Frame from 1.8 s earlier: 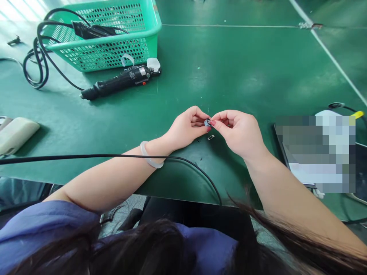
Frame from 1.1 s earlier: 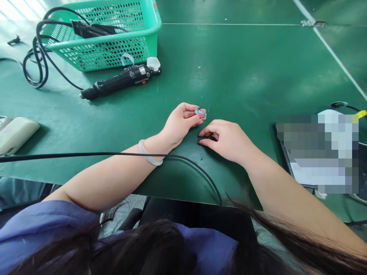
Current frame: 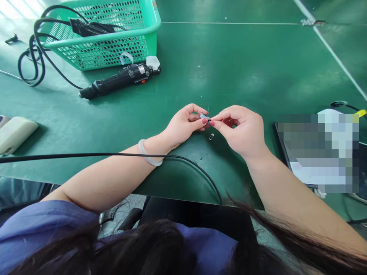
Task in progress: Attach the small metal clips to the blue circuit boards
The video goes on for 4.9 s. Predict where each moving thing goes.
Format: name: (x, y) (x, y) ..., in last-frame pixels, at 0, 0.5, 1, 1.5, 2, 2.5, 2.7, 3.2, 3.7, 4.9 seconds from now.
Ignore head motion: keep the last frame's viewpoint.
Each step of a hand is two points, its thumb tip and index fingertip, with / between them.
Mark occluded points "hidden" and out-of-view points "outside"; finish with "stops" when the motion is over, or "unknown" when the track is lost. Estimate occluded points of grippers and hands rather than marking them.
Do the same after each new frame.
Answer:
rectangular metal clip: (212, 137) (212, 137) (212, 137) (212, 137) (212, 137) (210, 133) (210, 132) (212, 129) (211, 133) (215, 129)
right hand: (211, 120)/(212, 123) (209, 120)/(212, 124) (211, 115)/(216, 121) (212, 119)/(211, 122) (213, 134)/(212, 129) (210, 134)/(211, 133) (210, 130)/(211, 134) (215, 123)/(209, 127) (223, 127)/(214, 131) (220, 129)/(217, 129)

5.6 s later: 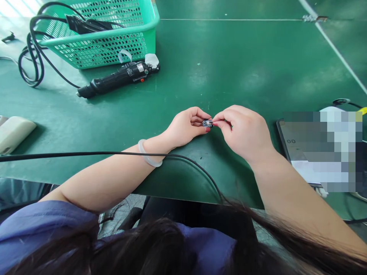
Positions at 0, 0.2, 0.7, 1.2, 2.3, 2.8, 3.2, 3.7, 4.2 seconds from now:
small blue circuit board: (207, 124) (207, 124) (205, 119) (205, 118) (115, 124) (103, 134) (108, 133) (168, 123) (186, 112)
rectangular metal clip: (211, 123) (209, 123) (205, 119) (205, 118) hidden hidden hidden hidden (211, 131)
left hand: (211, 131)/(209, 120) (211, 131)/(209, 120) (208, 125)/(207, 115) (207, 125)/(207, 114) (123, 126)/(123, 124) (111, 133)/(114, 132) (102, 127)/(107, 125) (177, 119)/(182, 119) (186, 104)/(194, 100)
right hand: (218, 120)/(213, 125) (216, 121)/(212, 126) (214, 124)/(211, 116) (212, 122)/(209, 118) (208, 115)/(204, 114) (208, 116)/(203, 116) (208, 118)/(202, 117) (208, 119)/(202, 119) (204, 130)/(198, 126)

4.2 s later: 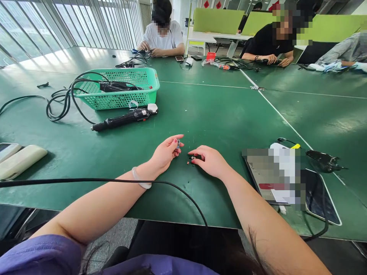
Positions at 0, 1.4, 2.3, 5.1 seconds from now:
small blue circuit board: (178, 145) (189, 152) (189, 152) (188, 159)
left hand: (178, 140)/(183, 138) (191, 158)/(194, 146) (190, 158)/(194, 145) unknown
right hand: (192, 159)/(188, 156) (192, 152)/(191, 154) (192, 150)/(192, 153) unknown

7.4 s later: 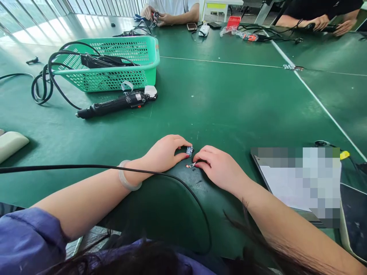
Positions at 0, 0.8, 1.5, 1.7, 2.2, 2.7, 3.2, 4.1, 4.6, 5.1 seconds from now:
small blue circuit board: (189, 151) (191, 143) (191, 146) (191, 148) (193, 148) (193, 149) (194, 149) (195, 152) (194, 145) (193, 145)
left hand: (188, 154)/(191, 148) (188, 152)/(198, 138) (185, 152)/(197, 140) (185, 152)/(197, 140) (185, 154)/(198, 142) (188, 156)/(199, 143) (193, 161)/(200, 143) (192, 156)/(200, 149) (191, 149)/(194, 142) (191, 146)/(193, 140)
right hand: (198, 161)/(194, 165) (202, 160)/(200, 165) (200, 160)/(198, 165) (201, 160)/(199, 166) (201, 158)/(197, 163) (203, 159)/(192, 161) (201, 156)/(193, 156) (202, 151)/(195, 150) (197, 156)/(192, 156) (192, 162)/(191, 167)

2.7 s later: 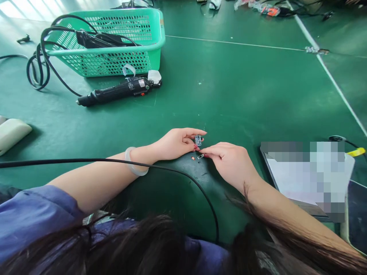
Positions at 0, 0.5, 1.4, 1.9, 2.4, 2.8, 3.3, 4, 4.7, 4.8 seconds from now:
tiny copper contact: (193, 158) (193, 158) (193, 158) (193, 158) (198, 152) (202, 147) hidden hidden hidden hidden
left hand: (194, 148)/(206, 134) (200, 153)/(206, 134) (198, 148)/(206, 141) (198, 141)/(201, 133) (197, 138)/(200, 131) (199, 143)/(203, 140) (199, 142)/(202, 139) (200, 143)/(203, 136) (203, 150)/(202, 141) (202, 147)/(201, 139)
right hand: (210, 151)/(197, 153) (208, 148)/(199, 148) (210, 144)/(202, 143) (204, 149)/(199, 149) (197, 154)/(196, 159) (209, 144)/(203, 151) (215, 142)/(205, 145) (208, 148)/(206, 151) (208, 146)/(205, 148) (209, 147)/(207, 146)

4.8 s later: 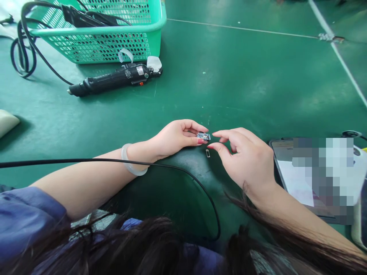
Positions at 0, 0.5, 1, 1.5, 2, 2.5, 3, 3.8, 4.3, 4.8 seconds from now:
small blue circuit board: (204, 137) (203, 134) (203, 134) (203, 135) (205, 139) (203, 142) (204, 138) (201, 133) (166, 121) (124, 122)
rectangular metal clip: (208, 154) (208, 150) (208, 147) (208, 150) (211, 141) (205, 142) (204, 138) (202, 133) hidden hidden
left hand: (207, 142)/(206, 133) (206, 138)/(206, 130) (207, 139)/(206, 131) (206, 139)/(206, 131) (204, 145)/(207, 136) (205, 148)/(209, 138) (205, 143)/(207, 134) (208, 137)/(208, 129) (174, 126)/(173, 120) (129, 125)/(126, 122)
right hand: (214, 142)/(212, 140) (214, 149)/(209, 151) (215, 146)/(212, 151) (215, 148)/(212, 151) (221, 138)/(217, 142) (214, 139)/(211, 143) (211, 141)/(209, 136) (206, 138)/(206, 137) (203, 142)/(204, 135) (205, 141)/(203, 135)

